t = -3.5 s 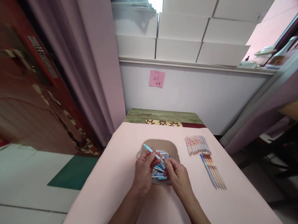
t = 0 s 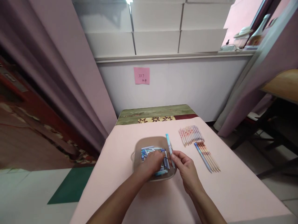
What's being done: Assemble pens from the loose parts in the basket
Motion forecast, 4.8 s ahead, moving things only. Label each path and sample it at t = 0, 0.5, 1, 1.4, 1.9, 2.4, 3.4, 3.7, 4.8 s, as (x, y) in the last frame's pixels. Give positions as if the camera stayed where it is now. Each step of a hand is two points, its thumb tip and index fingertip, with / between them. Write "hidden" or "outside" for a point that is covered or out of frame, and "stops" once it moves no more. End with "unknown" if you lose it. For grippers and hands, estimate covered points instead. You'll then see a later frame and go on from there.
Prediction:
light blue pen with turquoise top: (170, 151) (156, 154) (157, 155) (158, 157) (176, 153) (199, 152) (199, 158) stops
left hand: (162, 161)/(165, 161) (149, 143)/(148, 139) (152, 143)/(150, 139) (153, 145)/(152, 141) (156, 150)/(140, 136) (135, 156)/(131, 151) (137, 156)/(136, 153) (131, 156)/(129, 153) (142, 141)/(142, 140)
right hand: (172, 155)/(169, 155) (163, 165)/(163, 167) (165, 165)/(164, 167) (163, 168)/(164, 166) (182, 165)/(181, 164) (204, 161)/(204, 163) (175, 153)/(175, 152) (152, 153)/(154, 153) (159, 137)/(157, 139)

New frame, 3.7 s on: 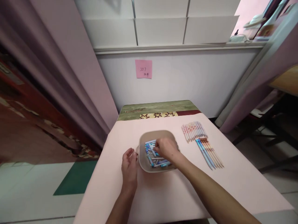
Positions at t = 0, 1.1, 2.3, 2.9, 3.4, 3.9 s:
pale blue pen front barrel: hidden (142, 135) (152, 143) (154, 145) (154, 147) (132, 154)
white ink refill: hidden hidden (165, 124) (161, 131) (158, 136) hidden
left hand: (135, 152)/(132, 149) (145, 137)/(146, 136) (155, 145)/(155, 143) (156, 148)/(157, 144) (158, 150)/(157, 145) (139, 153)/(135, 151)
right hand: (156, 149)/(158, 148) (163, 133)/(161, 135) (167, 121)/(168, 124) (162, 128)/(164, 130) (156, 138)/(158, 140) (175, 144)/(178, 138)

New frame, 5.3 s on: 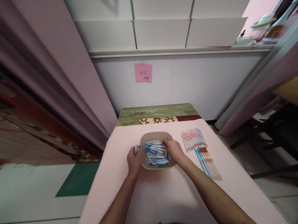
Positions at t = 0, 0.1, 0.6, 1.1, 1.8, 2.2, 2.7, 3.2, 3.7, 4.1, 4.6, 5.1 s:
pale blue pen front barrel: (136, 150) (136, 150) (133, 152) (133, 151) (132, 152) (143, 151) (144, 150) (132, 151) (135, 153) (139, 151) (145, 153) (145, 154)
blue pen upper barrel: hidden hidden hidden hidden hidden hidden hidden hidden (148, 150) (156, 146) (156, 148) (156, 149)
left hand: (142, 148)/(141, 147) (141, 148)/(139, 147) (140, 148)/(139, 148) (140, 146)/(142, 145) (141, 148)/(141, 148) (153, 149)/(154, 147) (156, 149)/(156, 149) (141, 145)/(143, 146) (140, 144)/(146, 147) (150, 146)/(152, 146) (158, 152)/(157, 150) (157, 153)/(157, 151)
right hand: (166, 144)/(164, 145) (169, 142)/(167, 143) (159, 152)/(156, 151) (158, 156)/(158, 156) (155, 158)/(155, 159) (156, 149)/(157, 149) (157, 146)/(157, 146) (152, 156)/(152, 157) (149, 153)/(150, 156) (157, 146)/(156, 149) (161, 145)/(163, 140) (159, 141)/(161, 142)

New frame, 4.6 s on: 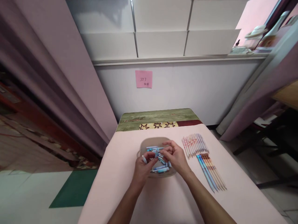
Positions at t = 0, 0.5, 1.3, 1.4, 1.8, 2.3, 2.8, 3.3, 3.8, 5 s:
pale blue pen front barrel: (144, 160) (145, 161) (139, 157) (138, 158) (147, 155) (134, 158) (138, 158) (141, 159) (147, 160) (134, 160)
blue pen upper barrel: (156, 154) (157, 156) (160, 146) (161, 147) (156, 150) (142, 151) (146, 153) (149, 153) (156, 156) (144, 155)
left hand: (158, 159)/(157, 157) (157, 160)/(157, 158) (150, 154)/(151, 151) (148, 154)/(149, 152) (157, 154)/(158, 151) (146, 154)/(144, 154) (148, 155)/(147, 154) (152, 156)/(150, 156) (157, 158)/(156, 157) (146, 155)/(145, 154)
right hand: (161, 151)/(163, 146) (159, 148)/(161, 148) (159, 146)/(158, 144) (160, 146)/(160, 142) (156, 149)/(157, 148) (156, 162)/(154, 162) (154, 163)/(153, 161) (159, 149)/(158, 150) (159, 150)/(158, 153) (159, 156)/(159, 157)

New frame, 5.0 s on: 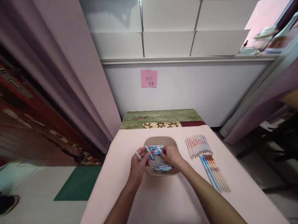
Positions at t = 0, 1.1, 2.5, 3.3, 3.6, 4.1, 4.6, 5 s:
pale blue pen front barrel: (139, 156) (149, 157) (145, 148) (141, 153) (141, 153) (146, 155) (153, 156) (152, 156)
blue pen upper barrel: (149, 152) (158, 153) (169, 146) (145, 151) (145, 152) (154, 154) (163, 156) (162, 155)
thin white pen plunger rod: (161, 150) (172, 139) hidden hidden hidden hidden hidden hidden
left hand: (151, 153)/(150, 151) (161, 156)/(158, 155) (147, 152)/(148, 151) (151, 151)/(150, 150) (149, 153)/(148, 146) (157, 157)/(155, 154) (164, 159)/(163, 156) (164, 159)/(162, 155)
right hand: (163, 154)/(163, 156) (172, 141)/(169, 146) (174, 146)/(174, 146) (156, 159)/(154, 158) (156, 164)/(153, 166) (161, 149)/(160, 151) (164, 151)/(161, 153) (168, 149)/(164, 145)

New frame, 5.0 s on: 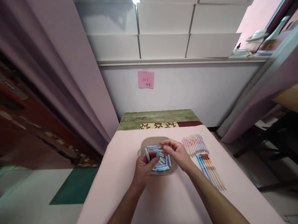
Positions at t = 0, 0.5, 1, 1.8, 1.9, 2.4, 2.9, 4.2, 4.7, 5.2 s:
pale blue pen front barrel: (148, 156) (147, 149) (153, 152) (143, 148) (143, 148) (143, 147) (145, 147) stops
blue pen upper barrel: (157, 155) (161, 148) (167, 149) (161, 152) stops
left hand: (159, 158)/(157, 155) (148, 153)/(150, 153) (151, 155)/(152, 154) (149, 150)/(149, 148) (152, 149)/(151, 148) (152, 148)/(151, 148) (153, 149)/(153, 149) stops
right hand: (163, 148)/(160, 145) (161, 150)/(160, 147) (163, 150)/(161, 147) (159, 153)/(157, 151) (158, 152)/(157, 150) (157, 151)/(157, 151) (157, 149)/(156, 156) (154, 153)/(156, 152) (156, 152)/(157, 158) (156, 152)/(157, 152)

